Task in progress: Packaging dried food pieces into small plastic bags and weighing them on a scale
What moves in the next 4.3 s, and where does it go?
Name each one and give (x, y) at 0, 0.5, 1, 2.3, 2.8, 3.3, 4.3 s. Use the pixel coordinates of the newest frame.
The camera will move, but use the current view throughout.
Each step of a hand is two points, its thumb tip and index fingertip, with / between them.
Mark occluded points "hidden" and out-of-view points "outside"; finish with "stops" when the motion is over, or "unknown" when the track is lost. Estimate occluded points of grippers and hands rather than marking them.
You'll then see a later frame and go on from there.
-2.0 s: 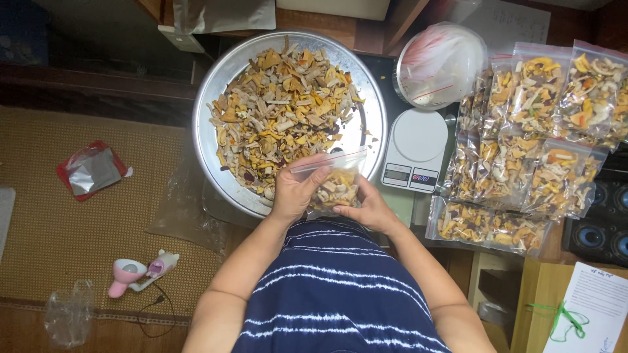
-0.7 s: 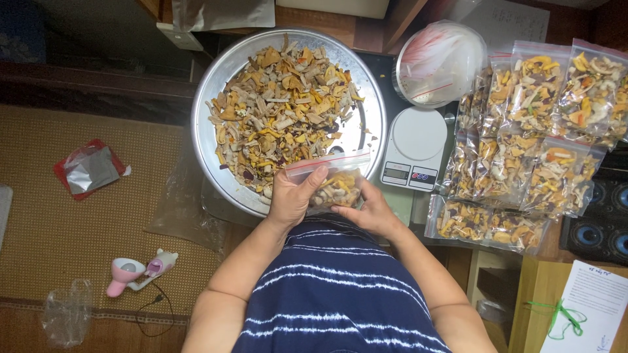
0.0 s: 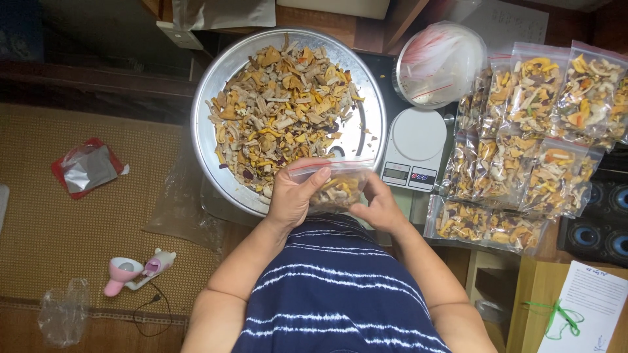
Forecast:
left hand: (333, 171)/(329, 163) (340, 175)/(334, 163) (338, 172)/(338, 161) (341, 174)/(326, 155) (338, 172)/(321, 154) stops
right hand: (341, 209)/(348, 180) (355, 175)/(349, 165) (355, 173)/(350, 173) (347, 178)/(349, 175) (365, 170)/(364, 168) (353, 175)/(355, 170) (360, 171)/(361, 168)

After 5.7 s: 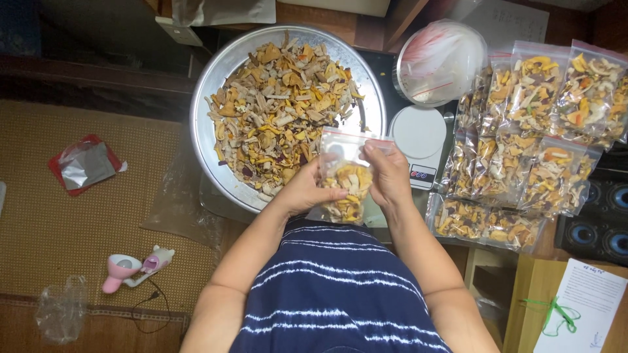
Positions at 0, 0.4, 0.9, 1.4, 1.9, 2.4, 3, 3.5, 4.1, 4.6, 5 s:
filled zip bag of dried food: (348, 177) (329, 163) (325, 159) (325, 171) (354, 175) (427, 232) (499, 242) (549, 243) (544, 238) (546, 233) (550, 235)
left hand: (346, 199)/(336, 158) (333, 180)/(325, 155) (330, 184)/(318, 157) (320, 172)/(314, 152) (336, 177)/(336, 165) (402, 206)/(401, 201) (470, 234)/(466, 230) (514, 238)/(512, 234) (517, 234)/(514, 231) (504, 229)/(502, 227) (503, 229)/(501, 227)
right hand: (367, 145)/(371, 145) (333, 190)/(342, 157) (338, 198)/(341, 163) (342, 205)/(344, 167) (372, 200)/(382, 181) (444, 247)/(448, 233) (516, 254)/(527, 247) (571, 253)/(578, 246) (561, 246)/(570, 241) (547, 224)/(565, 222) (537, 218)/(559, 216)

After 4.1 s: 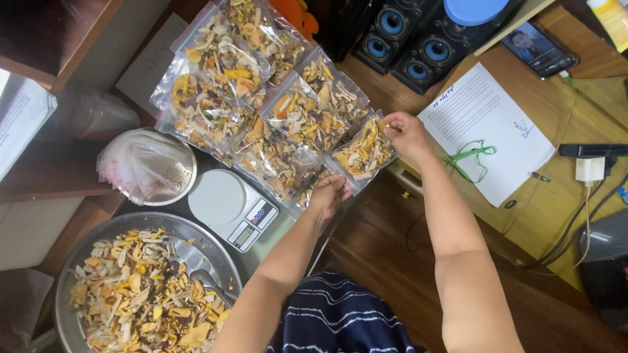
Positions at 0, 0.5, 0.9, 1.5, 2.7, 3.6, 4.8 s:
filled zip bag of dried food: (362, 153) (363, 143) (362, 145) (350, 161) stops
clear zip bag with red seal line: hidden hidden hidden hidden (135, 298) outside outside
left hand: (345, 177)/(342, 178) (346, 170)/(344, 171) (345, 173)/(342, 173) (244, 280)/(246, 276) outside outside outside
right hand: (384, 132)/(383, 121) (350, 143)/(359, 119) (342, 145)/(352, 119) (300, 178)/(307, 157) (134, 300)/(133, 296) outside outside

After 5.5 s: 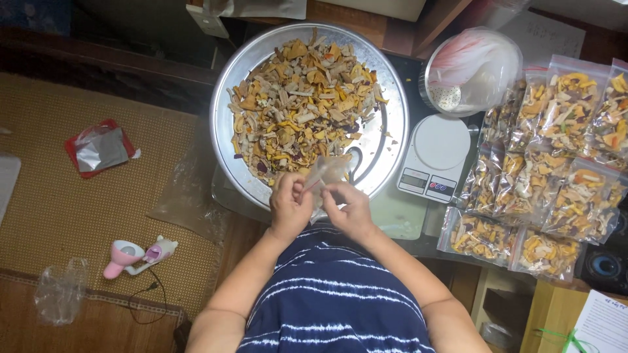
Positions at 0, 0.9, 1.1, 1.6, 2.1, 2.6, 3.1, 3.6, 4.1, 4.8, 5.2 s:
clear zip bag with red seal line: (325, 179) (283, 201) (287, 200) (285, 199) (282, 198) (284, 199) (287, 199) (303, 184) stops
dark metal spoon: (352, 165) (352, 165) (354, 170) (366, 147) (369, 185) (337, 192) (329, 179) (341, 169) (330, 180) (350, 169) (350, 165)
left hand: (306, 190)/(304, 183) (273, 191)/(280, 184) (278, 191)/(285, 184) (275, 191)/(282, 183) (271, 192)/(278, 183) (274, 191)/(280, 183) (280, 190)/(286, 182) (294, 178)/(298, 169) (300, 174)/(302, 165) (296, 178)/(298, 167) (296, 178)/(299, 167)
right hand: (322, 192)/(321, 191) (353, 198)/(363, 181) (344, 196)/(360, 177) (371, 164)/(371, 157) (373, 170)/(372, 175) (347, 182)/(346, 187) (354, 169)/(353, 168) (364, 163)/(361, 160) (340, 198)/(333, 187) (362, 167)/(361, 162) (364, 163)/(361, 159)

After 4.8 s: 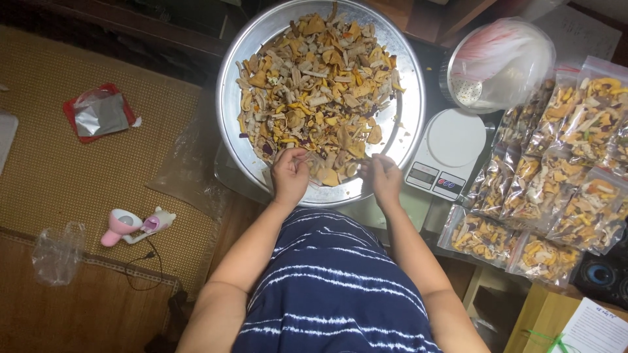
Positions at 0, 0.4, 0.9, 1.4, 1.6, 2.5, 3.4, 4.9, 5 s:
dark metal spoon: (357, 161) (358, 157) (349, 173) (401, 142) (393, 141) (354, 151) (360, 153) stops
right hand: (371, 160)/(370, 155) (373, 156)/(370, 151) (356, 175)/(351, 167) (407, 150)/(407, 142) (400, 150)/(399, 143) (374, 150)/(369, 145) (374, 169)/(368, 160) (377, 155)/(372, 147) (378, 157)/(373, 149)

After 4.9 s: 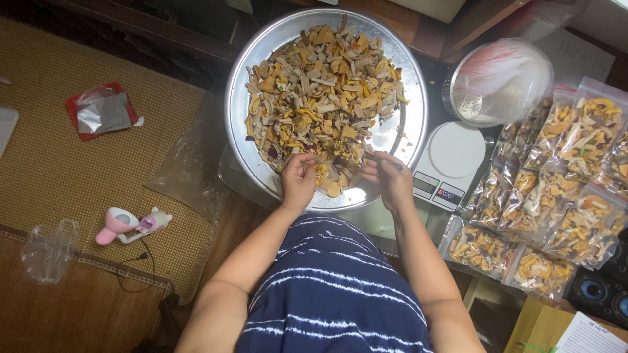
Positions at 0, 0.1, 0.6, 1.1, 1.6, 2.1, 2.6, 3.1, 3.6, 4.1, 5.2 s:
dark metal spoon: (366, 159) (367, 160) (337, 182) (396, 167) (354, 168) (367, 158) (352, 177) (396, 151) (357, 160) (369, 153) (347, 177)
left hand: (310, 169)/(314, 158) (310, 169)/(314, 157) (325, 171)/(328, 157) (311, 170)/(312, 154) (311, 170)/(312, 155) (311, 170)/(311, 154) (314, 170)/(312, 152) (311, 168)/(308, 151) (309, 169)/(306, 151) (310, 169)/(308, 151) (312, 172)/(301, 146)
right hand: (383, 160)/(377, 152) (384, 162)/(379, 154) (334, 191)/(327, 184) (384, 176)/(378, 169) (369, 162)/(363, 159) (382, 157)/(375, 153) (362, 179)/(355, 171) (407, 159)/(403, 154) (370, 155)/(366, 151) (387, 155)/(380, 151) (363, 180)/(354, 176)

